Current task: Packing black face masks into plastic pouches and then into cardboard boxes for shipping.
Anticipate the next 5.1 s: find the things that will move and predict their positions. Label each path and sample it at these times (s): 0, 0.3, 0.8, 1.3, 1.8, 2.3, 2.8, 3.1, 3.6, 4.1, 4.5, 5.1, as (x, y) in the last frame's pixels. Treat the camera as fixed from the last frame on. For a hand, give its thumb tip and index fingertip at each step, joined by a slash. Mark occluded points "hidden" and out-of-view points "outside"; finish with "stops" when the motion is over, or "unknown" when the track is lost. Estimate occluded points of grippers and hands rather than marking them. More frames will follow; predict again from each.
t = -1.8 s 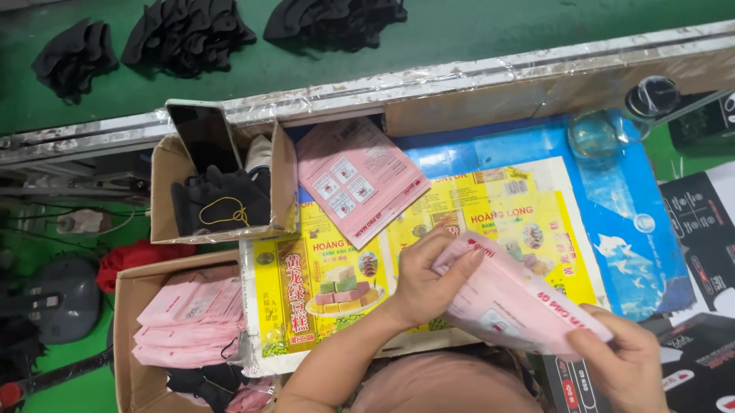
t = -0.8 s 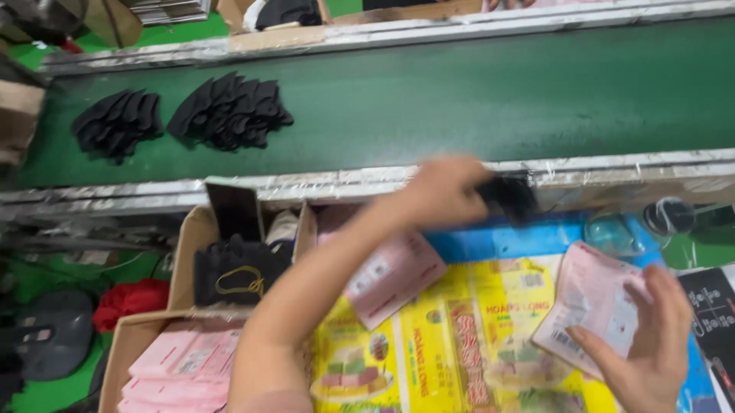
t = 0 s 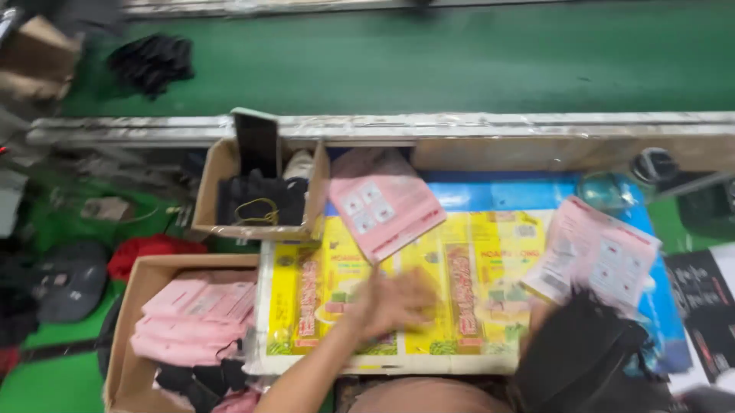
pink plastic mask pouch: (385, 206) (385, 206) (385, 206) (385, 206) (385, 206) (385, 206) (385, 206) (385, 206) (385, 206) (393, 216) (406, 233) (426, 229)
bunch of black face masks: (580, 350) (463, 314) (461, 351) (490, 324) (469, 357) (476, 363) (483, 375) (467, 376) (513, 288) (497, 289) (459, 259) (468, 292)
left hand: (368, 275)/(410, 264) (444, 353)/(452, 316) (443, 349)/(449, 332) (420, 342)/(458, 301) (447, 350)/(441, 335) (470, 366)/(483, 340) (467, 374)/(487, 352) (460, 368)/(475, 348) (405, 266)/(405, 254) (400, 258)/(403, 254) (425, 258)/(423, 257) (436, 258)/(432, 256)
right hand: (507, 350)/(498, 302) (475, 351)/(486, 310) (464, 356)/(488, 300) outside/(514, 362) (478, 352)/(484, 325) (479, 352)/(478, 324) (476, 356)/(476, 317) (468, 371)/(459, 327) (490, 295)/(483, 283) (478, 304)/(476, 290) (444, 276)/(443, 260) (462, 312)/(447, 298)

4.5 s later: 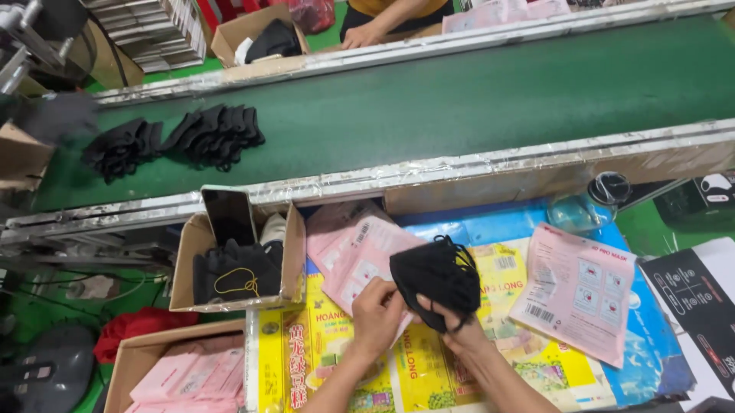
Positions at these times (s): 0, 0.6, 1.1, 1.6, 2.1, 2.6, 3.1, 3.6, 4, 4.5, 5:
pink plastic mask pouch: (373, 270) (388, 267) (409, 286) (462, 334) (457, 390) (462, 404) (470, 392) (475, 376) (487, 365) (477, 334) (593, 300)
bunch of black face masks: (436, 281) (453, 311) (489, 319) hidden hidden hidden hidden hidden hidden hidden hidden
left hand: (399, 289)/(398, 288) (408, 290)/(403, 289) (438, 327)/(432, 323) (484, 398)/(477, 372) (472, 385)/(474, 360) (475, 384)/(470, 379) (473, 373)/(464, 366) (448, 345)/(439, 342) (461, 337)/(453, 330) (448, 316)/(447, 298) (417, 327)/(396, 290)
right hand: (424, 301)/(421, 285) (449, 334)/(433, 321) (459, 379)/(450, 348) (481, 386)/(478, 364) (503, 394)/(497, 365) (494, 399)/(495, 391) (502, 402)/(507, 399) (533, 411)/(528, 395) (543, 374)/(533, 361) (515, 382)/(524, 335) (614, 331)/(666, 308)

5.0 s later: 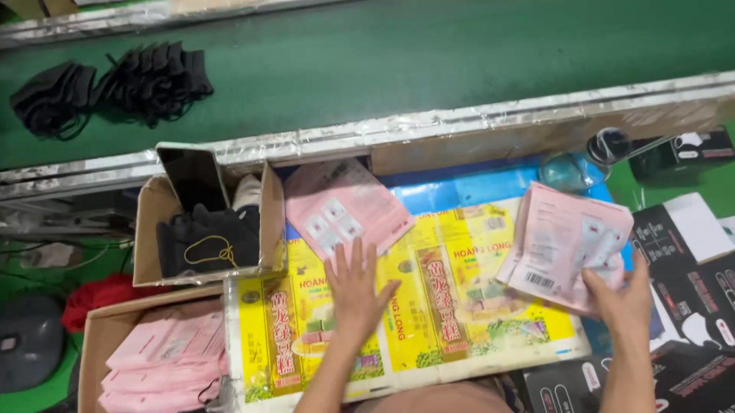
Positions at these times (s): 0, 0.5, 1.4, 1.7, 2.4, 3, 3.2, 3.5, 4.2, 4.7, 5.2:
bunch of black face masks: (155, 83) (155, 83) (155, 83) (129, 54) (403, 242) (417, 276) (418, 322) (422, 315) (431, 302) (436, 328) (469, 357)
left hand: (398, 284)/(376, 247) (381, 267)/(358, 233) (182, 99)/(77, 22) (173, 84)/(126, 48) (395, 232)/(404, 222) (405, 319)/(391, 291) (402, 335)/(397, 293) (412, 335)/(412, 301) (414, 354)/(404, 283) (420, 334)/(418, 307) (451, 368)/(467, 336)
right hand: (588, 278)/(639, 255) (465, 277)/(472, 250) (424, 236)/(442, 206) (426, 236)/(444, 208) (455, 255)/(444, 213) (442, 323)/(461, 267) (440, 336)/(451, 264) (426, 312)/(427, 270) (446, 325)/(451, 286) (450, 331)/(452, 290) (459, 330)/(452, 297)

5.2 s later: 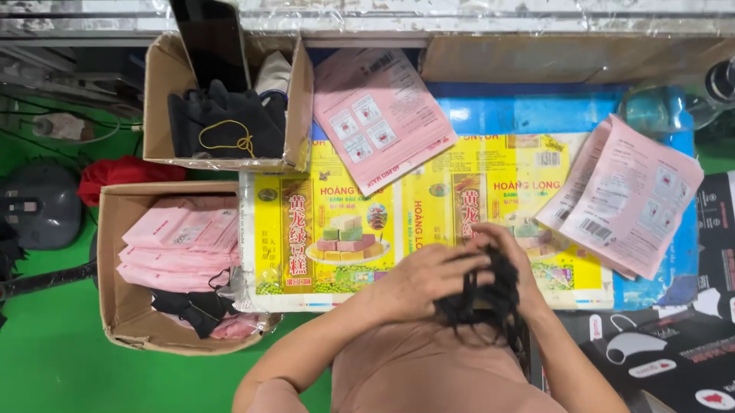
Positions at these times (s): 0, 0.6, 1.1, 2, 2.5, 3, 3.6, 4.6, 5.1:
pink plastic mask pouch: (382, 118) (382, 118) (388, 109) (404, 145) (470, 185) (514, 265) (496, 288) (622, 232) (620, 175)
bunch of black face masks: (480, 293) (442, 269) (490, 184) (488, 214) (487, 255) hidden hidden hidden hidden
left hand: (460, 299)/(486, 270) (428, 267)/(439, 240) (398, 170)/(400, 161) (445, 195)/(441, 191) (477, 259)/(479, 236) (520, 302)/(535, 234) (532, 297)/(542, 286) (501, 203)/(499, 166) outside
right hand: (474, 265)/(473, 231) (449, 255)/(446, 220) (470, 203)/(482, 185) (461, 223)/(442, 208) (481, 255)/(485, 227) (498, 288)/(497, 273) (522, 301)/(522, 287) (638, 270)/(699, 232) (630, 200)/(688, 192)

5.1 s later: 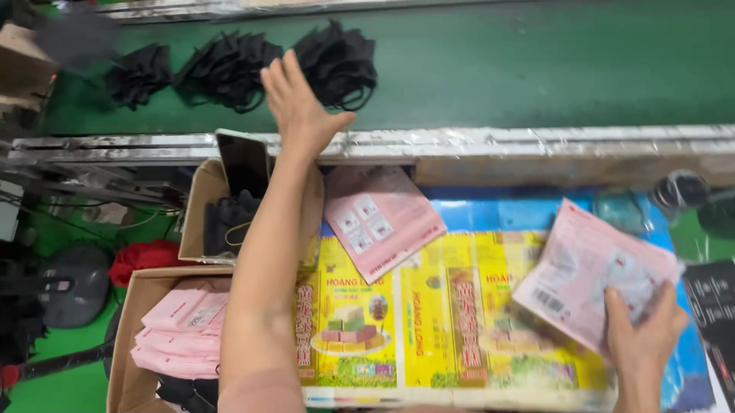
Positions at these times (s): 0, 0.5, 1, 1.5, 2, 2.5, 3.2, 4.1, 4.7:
pink plastic mask pouch: (382, 221) (382, 221) (382, 221) (382, 221) (382, 221) (382, 221) (382, 221) (382, 218) (394, 251)
bunch of black face masks: (335, 65) (370, 48) (451, 340) (441, 331) (448, 326) (449, 340) (465, 374) (469, 281) (486, 291)
left hand: (352, 119)/(289, 54) (363, 73)/(357, 50) (410, 320)/(427, 275) (430, 313)/(426, 285) (375, 315)/(427, 319) (438, 363)/(414, 280) (444, 367)/(459, 330) (395, 257)/(396, 250) (437, 301)/(434, 294)
right hand: (610, 300)/(662, 293) (607, 329)/(625, 312) (474, 349)/(475, 316) (457, 349)/(477, 310) (465, 360)/(468, 329) (459, 358)/(464, 321) (469, 356)/(469, 319) (447, 293)/(452, 271) (456, 304)/(446, 294)

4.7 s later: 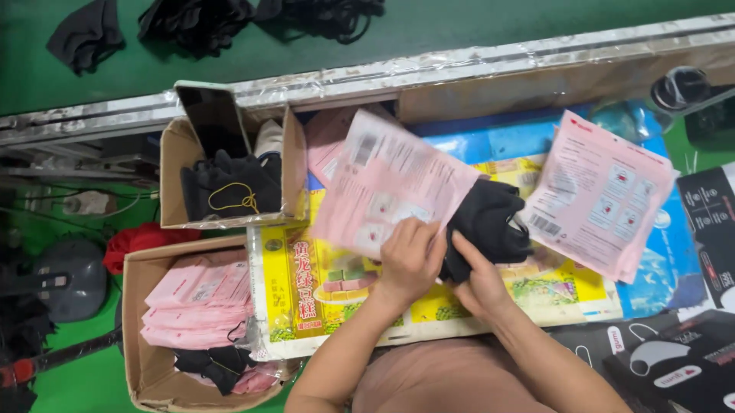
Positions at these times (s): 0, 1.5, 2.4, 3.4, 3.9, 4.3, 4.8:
pink plastic mask pouch: hidden hidden hidden hidden hidden (691, 156) (665, 158)
pink plastic mask pouch: (712, 246) (712, 246) (712, 246) (712, 246) (685, 198) (668, 165) (655, 168)
pink plastic mask pouch: (599, 195) (599, 195) (599, 195) (599, 195) (599, 195) (644, 176) (635, 180)
pink plastic mask pouch: (390, 193) (515, 317) (539, 331) (520, 304) (599, 226) (587, 241) (598, 245)
bunch of black face masks: (488, 224) (577, 320) hidden hidden hidden hidden hidden
left hand: (440, 236)/(436, 229) (529, 305)/(527, 282) (550, 297)/(551, 289) (547, 296)/(547, 282) (628, 169)/(583, 135) (626, 209)/(594, 170) (636, 220)/(600, 182)
right hand: (460, 241)/(449, 233) (565, 324)/(558, 296) (536, 322)/(542, 304) (568, 331)/(567, 321) (651, 226)/(697, 200) (610, 244)/(671, 213) (625, 243)/(681, 213)

